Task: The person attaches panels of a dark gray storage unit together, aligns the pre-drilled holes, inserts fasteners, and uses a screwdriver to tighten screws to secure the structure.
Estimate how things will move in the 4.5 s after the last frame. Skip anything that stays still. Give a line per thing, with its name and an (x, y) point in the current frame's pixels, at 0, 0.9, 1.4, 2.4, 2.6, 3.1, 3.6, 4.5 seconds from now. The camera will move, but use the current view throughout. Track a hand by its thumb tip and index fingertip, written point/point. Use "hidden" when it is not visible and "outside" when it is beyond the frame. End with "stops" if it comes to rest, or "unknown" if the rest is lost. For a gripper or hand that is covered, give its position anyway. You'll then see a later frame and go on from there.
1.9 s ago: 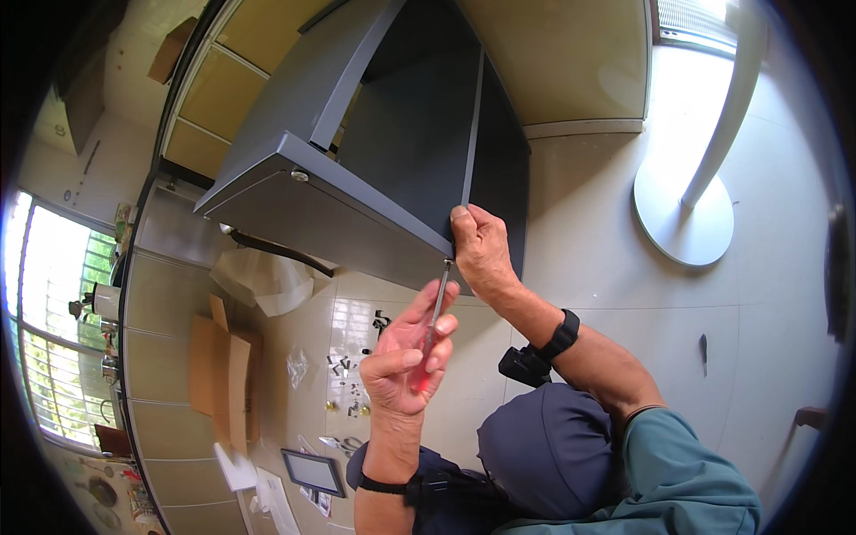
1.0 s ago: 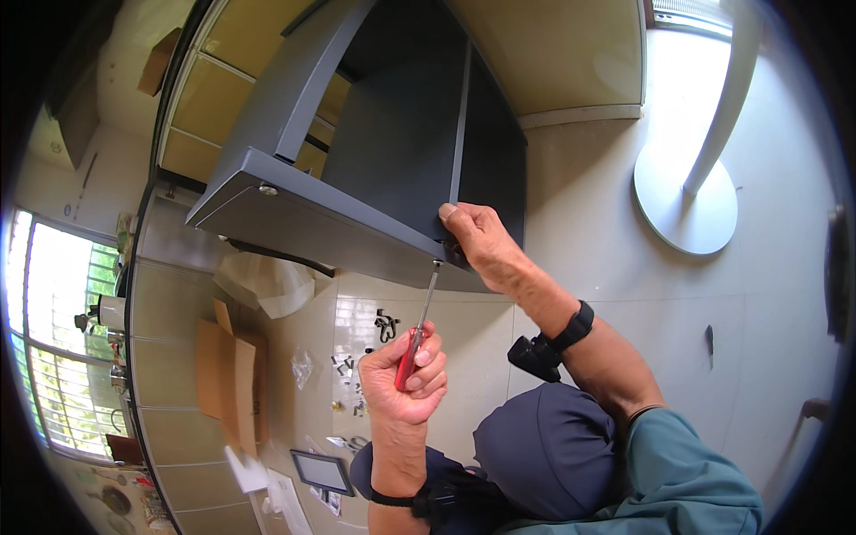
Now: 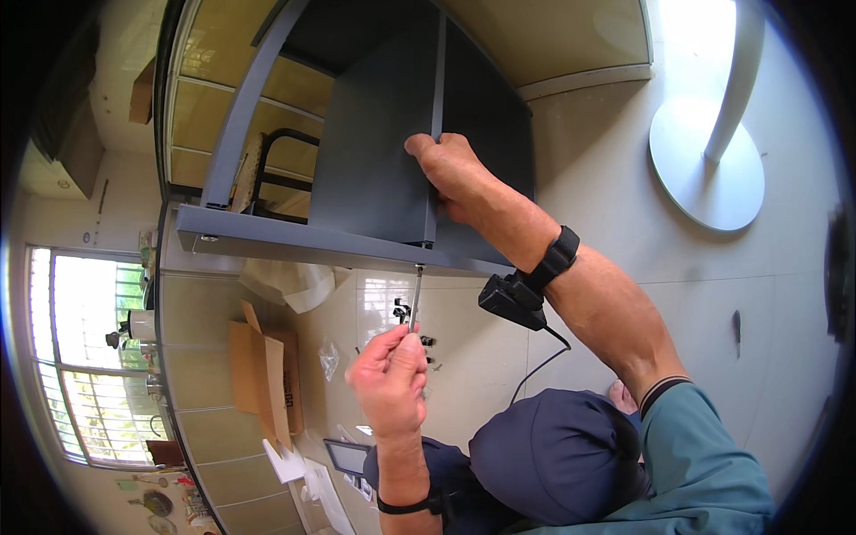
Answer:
red-handled screwdriver: (412, 332) (416, 333) (411, 334) (426, 330) (426, 335) (425, 337) (430, 316) (438, 321)
silver screw: (420, 266) (422, 265) (421, 265) (424, 263) (416, 266) (422, 262) (440, 239) (435, 241)
left hand: (411, 336)/(422, 326) (424, 324)/(420, 333) (418, 330)/(393, 330) (426, 326)/(399, 315) (434, 328)/(410, 310) (433, 319)/(418, 297) (429, 285)/(440, 280) (438, 269)/(447, 279)
right hand: (415, 144)/(414, 162) (415, 142)/(415, 162) (412, 144)/(413, 164) (436, 140)/(441, 178) (470, 272)/(486, 287) (406, 369)/(434, 390) (408, 347)/(413, 328) (417, 354)/(431, 347)

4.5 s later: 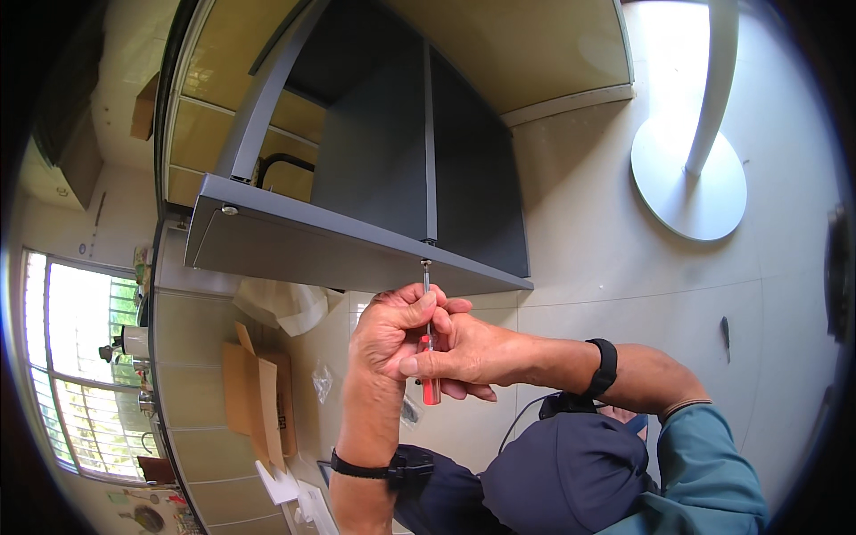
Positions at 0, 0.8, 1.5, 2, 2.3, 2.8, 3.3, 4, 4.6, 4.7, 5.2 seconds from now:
red-handled screwdriver: (428, 337) (440, 339) (417, 335) (437, 337) (441, 337) (436, 337) (427, 338) (436, 337) (446, 339) (444, 338) (428, 335)
left hand: (428, 289)/(437, 298) (432, 280)/(443, 295) (429, 275)/(427, 292) (433, 279)/(455, 288) (432, 272)/(451, 290) (427, 282)/(442, 295) (429, 283)/(441, 291) (433, 279)/(440, 282) (435, 275)/(442, 278) (439, 276)/(443, 281) (441, 269)/(445, 276)
right hand: (409, 367)/(423, 362) (429, 367)/(446, 376) (409, 370)/(433, 392) (426, 378)/(443, 393) (413, 381)/(433, 358) (414, 377)/(451, 384) (409, 382)/(421, 387) (415, 370)/(446, 386) (416, 373)/(458, 390) (418, 378)/(468, 388) (412, 369)/(443, 388)

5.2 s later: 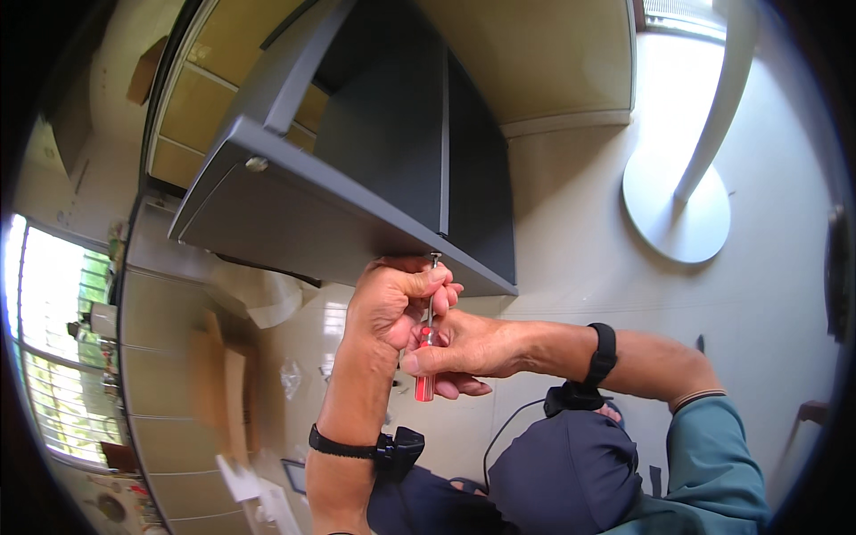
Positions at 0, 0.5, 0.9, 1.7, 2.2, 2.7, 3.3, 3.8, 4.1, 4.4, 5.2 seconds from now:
red-handled screwdriver: (428, 332) (487, 304) (484, 288) (500, 302) (496, 304) (495, 299) (490, 292) (500, 303) (499, 294) (496, 301) (494, 293)
silver screw: (436, 254) (456, 242) (449, 243) (444, 247) (441, 251) (442, 248) (442, 248) (441, 250) (445, 247) (441, 252) (446, 244)
left hand: (445, 266)/(448, 273) (483, 242)/(482, 240) (468, 233)/(494, 244) (501, 234)/(512, 237) (490, 232)/(509, 236) (493, 228)/(512, 235) (498, 219)/(514, 220) (494, 229)/(509, 231) (488, 226)/(500, 228) stops
right hand: (413, 365)/(440, 386) (467, 321)/(480, 345) (466, 293)/(467, 307) (489, 309)/(461, 326) (483, 307)/(442, 317) (478, 307)/(448, 326) (448, 301)/(444, 310) (478, 316)/(451, 322) (467, 324)/(488, 331) (474, 317)/(453, 329) (460, 308)/(469, 316)

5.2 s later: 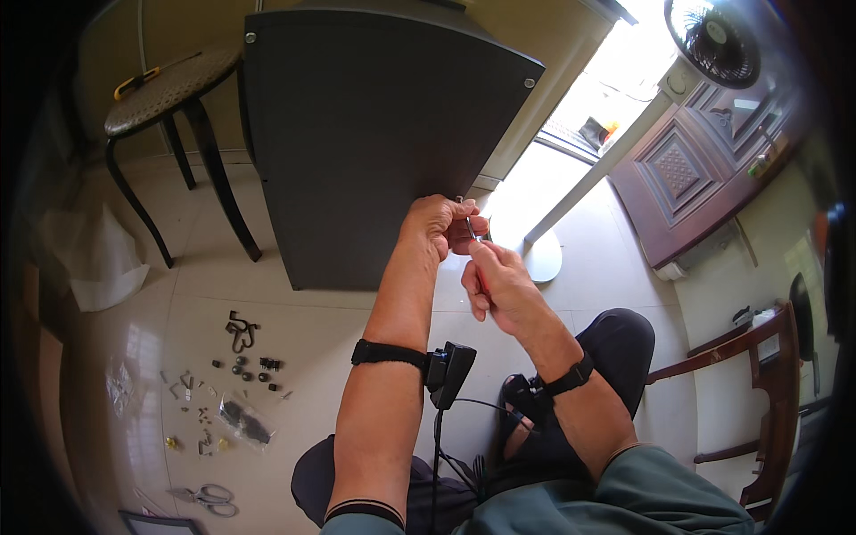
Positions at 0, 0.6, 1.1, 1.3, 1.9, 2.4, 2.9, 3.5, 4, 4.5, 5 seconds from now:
red-handled screwdriver: (477, 245) (477, 261) (588, 188) (496, 207) (483, 202) (513, 175) (477, 312) (460, 336) (472, 335) stops
left hand: (474, 203)/(473, 209) (467, 196)/(467, 210) (453, 209)/(451, 223) (427, 222)/(419, 229) (326, 190)/(306, 208) (188, 222)/(184, 235) (218, 466)/(242, 479) (244, 449)/(290, 456) (233, 446)/(262, 452) (255, 425)/(285, 436) (246, 427)/(278, 432)
right hand: (472, 243)/(458, 260) (484, 256)/(464, 283) (579, 169)/(560, 186) (499, 203)/(486, 217) (479, 198)/(477, 216) (503, 173)/(506, 196) (482, 317)/(484, 331) (477, 345)/(472, 357) (488, 345)/(480, 358) (489, 345)/(483, 358) (484, 350)/(480, 364)

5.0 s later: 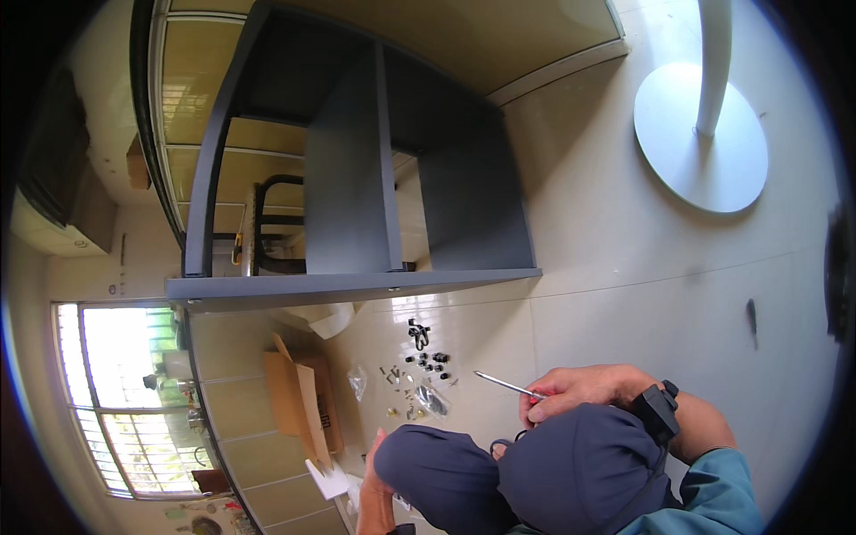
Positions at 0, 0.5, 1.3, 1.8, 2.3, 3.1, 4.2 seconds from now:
red-handled screwdriver: (532, 393) (541, 386) (447, 428) (466, 460) (463, 434) (443, 397) outside
silver screw: hidden hidden (452, 383) (452, 383) (445, 375) (380, 361) (399, 408)
left hand: (378, 431)/(408, 430) (383, 428)/(412, 427) (464, 431)/(479, 432) (461, 394)/(466, 392) (465, 376)/(466, 373) (393, 357)/(394, 351) (410, 407)/(410, 401)
right hand: (531, 417)/(533, 426) (536, 413)/(539, 420) (451, 450)/(457, 434) (469, 471)/(466, 455) (462, 445)/(468, 429) (445, 420)/(457, 407) (397, 531)/(385, 521)

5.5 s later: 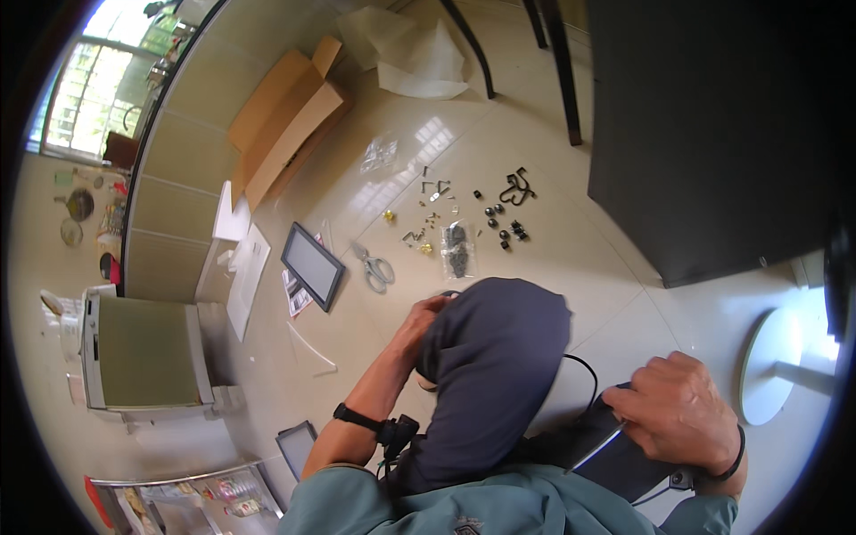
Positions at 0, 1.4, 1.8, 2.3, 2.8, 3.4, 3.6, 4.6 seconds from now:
red-handled screwdriver: (619, 429) (638, 378) (632, 383) (608, 413) (606, 205) (547, 222) (541, 221) (548, 216)
silver screw: hidden hidden hidden hidden (524, 137) (544, 155) (546, 156) (561, 157)
left hand: (463, 312)/(464, 309) (486, 319)/(493, 323) (466, 303)/(473, 307) (482, 266)/(489, 272) (517, 136)/(531, 138) (542, 150)/(552, 154) (544, 152)/(553, 156) (560, 160)/(568, 164)
right hand: (634, 416)/(624, 406) (633, 383)/(626, 384) (596, 392)/(604, 387) (605, 413)/(595, 416) (579, 209)/(586, 225) (533, 226)/(541, 227) (529, 227)/(536, 231) (537, 219)/(542, 222)

